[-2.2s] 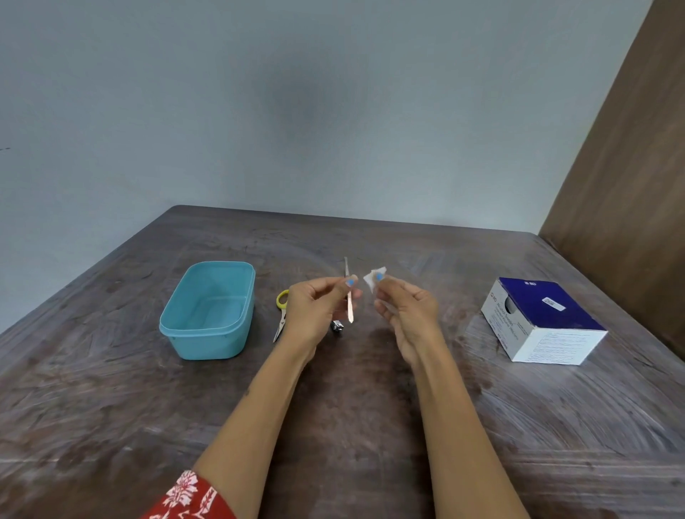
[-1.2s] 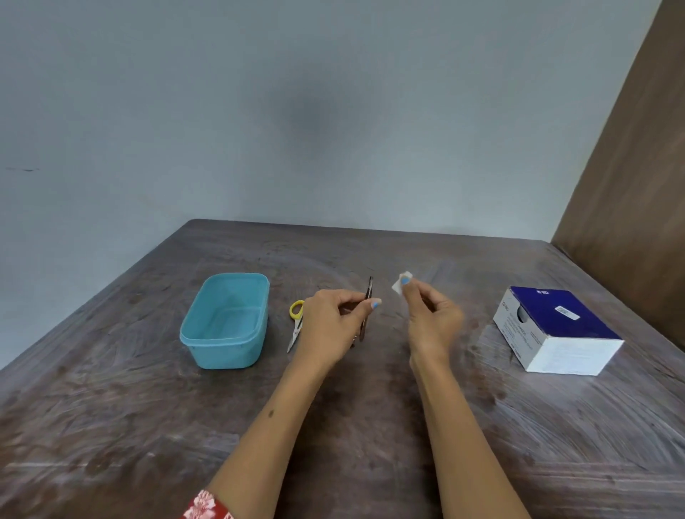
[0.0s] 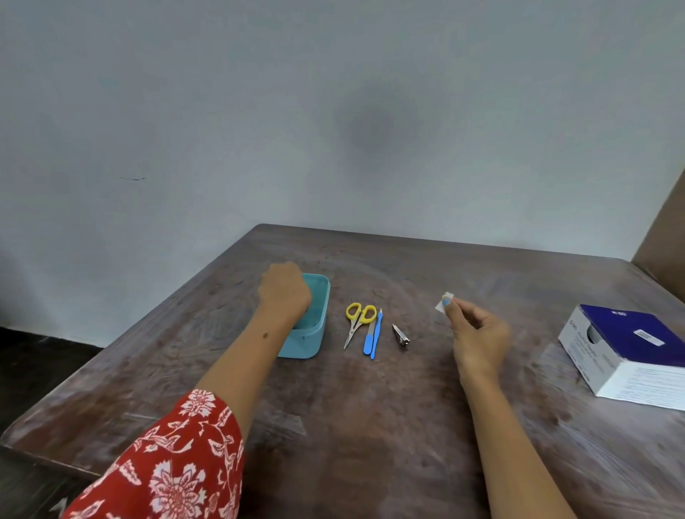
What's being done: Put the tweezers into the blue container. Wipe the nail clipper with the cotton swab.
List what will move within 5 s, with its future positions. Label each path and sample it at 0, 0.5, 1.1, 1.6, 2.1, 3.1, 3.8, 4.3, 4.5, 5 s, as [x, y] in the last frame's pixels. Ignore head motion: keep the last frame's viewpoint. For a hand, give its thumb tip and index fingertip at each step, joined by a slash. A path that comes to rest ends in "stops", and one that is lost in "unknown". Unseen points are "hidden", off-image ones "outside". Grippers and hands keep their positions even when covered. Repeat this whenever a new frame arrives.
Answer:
white cotton swab pad: [444, 303] [449, 299] [448, 297] [425, 299] [421, 302] [415, 308] [419, 305] [419, 308] stops
metal nail clipper: [400, 336] [400, 336] [418, 329] [405, 300] [412, 305] [413, 307] stops
left hand: [297, 299]/[295, 294] [386, 328]/[405, 324] [402, 327]/[416, 320] [407, 312]/[407, 297] [412, 317]/[408, 303] [412, 321]/[411, 304] [420, 322]/[420, 311] [419, 325]/[419, 317] stops
right hand: [449, 300]/[449, 296] [453, 294]/[455, 293] [452, 293]/[453, 291] [426, 303]/[422, 296] [422, 303]/[425, 297] [415, 304]/[415, 300] [419, 304]/[420, 303] [420, 306]/[422, 304] [420, 304]/[422, 302] [415, 307]/[418, 305]

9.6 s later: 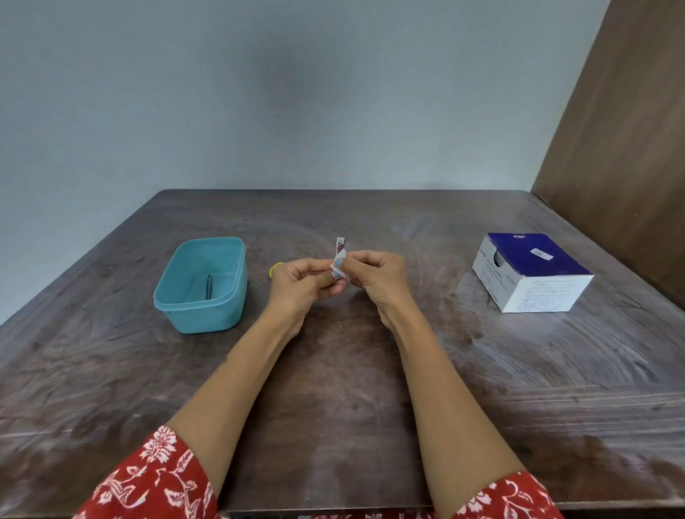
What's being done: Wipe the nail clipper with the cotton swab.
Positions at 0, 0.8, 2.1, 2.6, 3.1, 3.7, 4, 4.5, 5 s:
white cotton swab pad: [338, 263] [339, 255] [339, 261] [330, 272] [326, 271] [324, 275] [323, 275] [324, 267] [328, 272]
metal nail clipper: [340, 255] [341, 254] [341, 261] [330, 261] [330, 255] stops
left hand: [339, 274]/[340, 267] [340, 276]/[340, 270] [332, 260]/[334, 256] [327, 253]/[331, 248] [326, 249]/[333, 246] [324, 247]/[331, 243] [322, 246]/[330, 244] [323, 245]/[331, 244] [329, 253]/[333, 247]
right hand: [334, 262]/[337, 259] [338, 254]/[340, 251] [337, 258]/[339, 258] [327, 270]/[327, 270] [322, 264]/[323, 263] [319, 270]/[321, 271] [320, 270]/[323, 270] [321, 262]/[323, 260] [325, 257]/[326, 259]

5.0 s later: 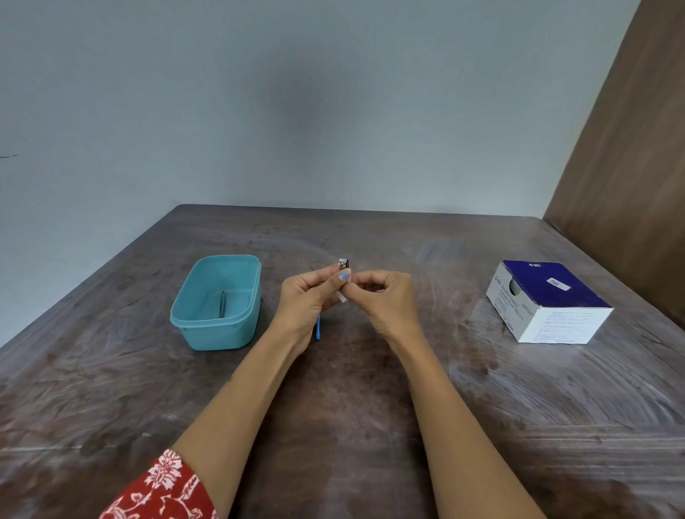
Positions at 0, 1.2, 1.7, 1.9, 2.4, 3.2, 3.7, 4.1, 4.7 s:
white cotton swab pad: [342, 294] [361, 264] [358, 268] [359, 266] [354, 266] [359, 270] stops
left hand: [344, 275]/[348, 269] [343, 281]/[340, 265] [348, 283]/[345, 267] [348, 284]/[346, 266] [347, 283]/[344, 267] [345, 286]/[349, 270] stops
right hand: [340, 279]/[341, 281] [365, 265]/[359, 254] [360, 271]/[361, 259] [364, 270]/[363, 261] [360, 267]/[355, 263] [355, 271]/[356, 264] [355, 274]/[355, 266] [357, 271]/[357, 268] [350, 279]/[356, 271]

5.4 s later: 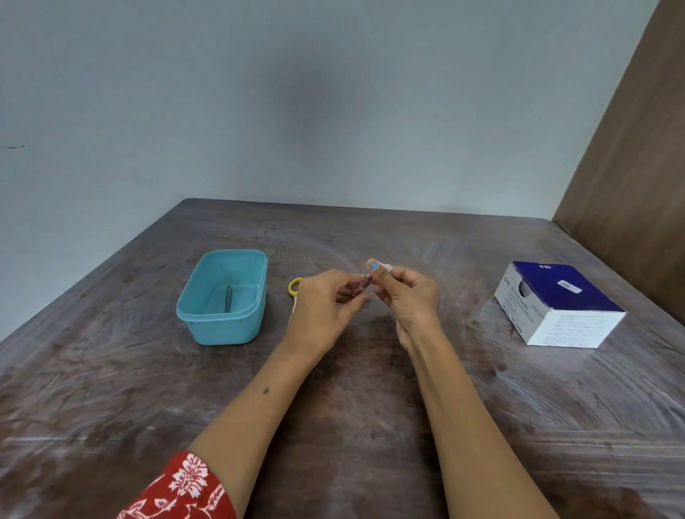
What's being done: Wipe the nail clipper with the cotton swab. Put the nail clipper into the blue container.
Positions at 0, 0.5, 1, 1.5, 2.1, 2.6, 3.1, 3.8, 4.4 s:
white cotton swab pad: [381, 266] [370, 266] [359, 271] [357, 271] [362, 274] [358, 281] stops
metal nail clipper: [363, 284] [356, 273] [360, 284] [358, 285] [360, 286] [360, 282] [352, 278] [252, 231] hidden
left hand: [369, 294]/[366, 272] [357, 285]/[360, 277] [362, 297]/[364, 282] [361, 298]/[364, 285] [363, 302]/[365, 289] [361, 301]/[367, 286] [352, 276]/[358, 287] [256, 227]/[254, 244] [220, 277]/[217, 270]
right hand: [369, 263]/[374, 273] [371, 266]/[370, 251] [366, 270]/[362, 262] [359, 272]/[360, 261] [360, 274]/[365, 269] [358, 282]/[362, 278] [349, 298]/[346, 291] [357, 290]/[363, 292] [358, 288]/[363, 293]

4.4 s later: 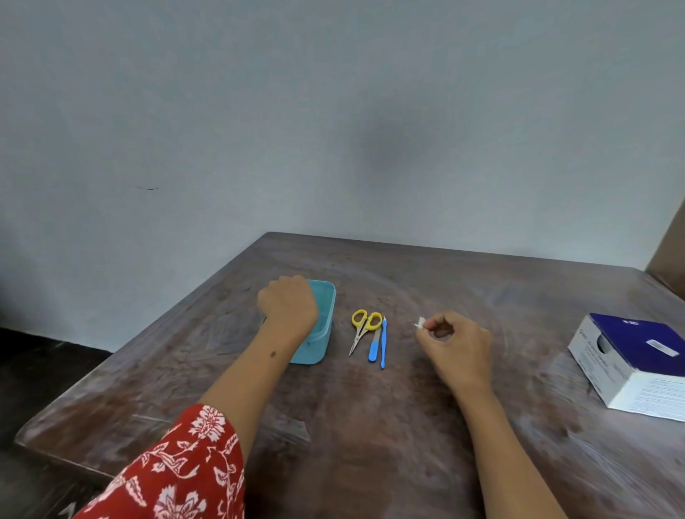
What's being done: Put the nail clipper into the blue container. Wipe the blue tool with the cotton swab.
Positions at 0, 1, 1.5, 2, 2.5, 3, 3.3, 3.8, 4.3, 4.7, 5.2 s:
white cotton swab pad: [420, 323] [427, 314] [438, 308] [427, 306] [432, 301] [430, 303] [436, 304] [426, 313] [432, 307] [427, 315] [438, 300]
slim blue metal-tipped tool: [383, 344] [402, 324] [421, 297] [422, 308] [428, 307] [435, 311] [440, 314] [433, 310] [438, 314] [433, 310] [439, 316]
left hand: [295, 303]/[293, 297] [388, 322]/[381, 325] [405, 305]/[403, 312] [413, 319]/[415, 308] [420, 318]/[422, 309] [427, 323]/[429, 312] [433, 335]/[433, 326] [430, 333]/[431, 327] [435, 337]/[435, 328] [429, 335]/[429, 328] [436, 338]/[435, 331]
right hand: [418, 325]/[424, 330] [427, 319]/[430, 320] [440, 312]/[442, 302] [429, 310]/[435, 304] [433, 308]/[440, 299] [430, 306]/[435, 298] [436, 305]/[442, 299] [428, 313]/[430, 306] [432, 307]/[438, 302] [427, 312]/[431, 307] [438, 301]/[444, 295]

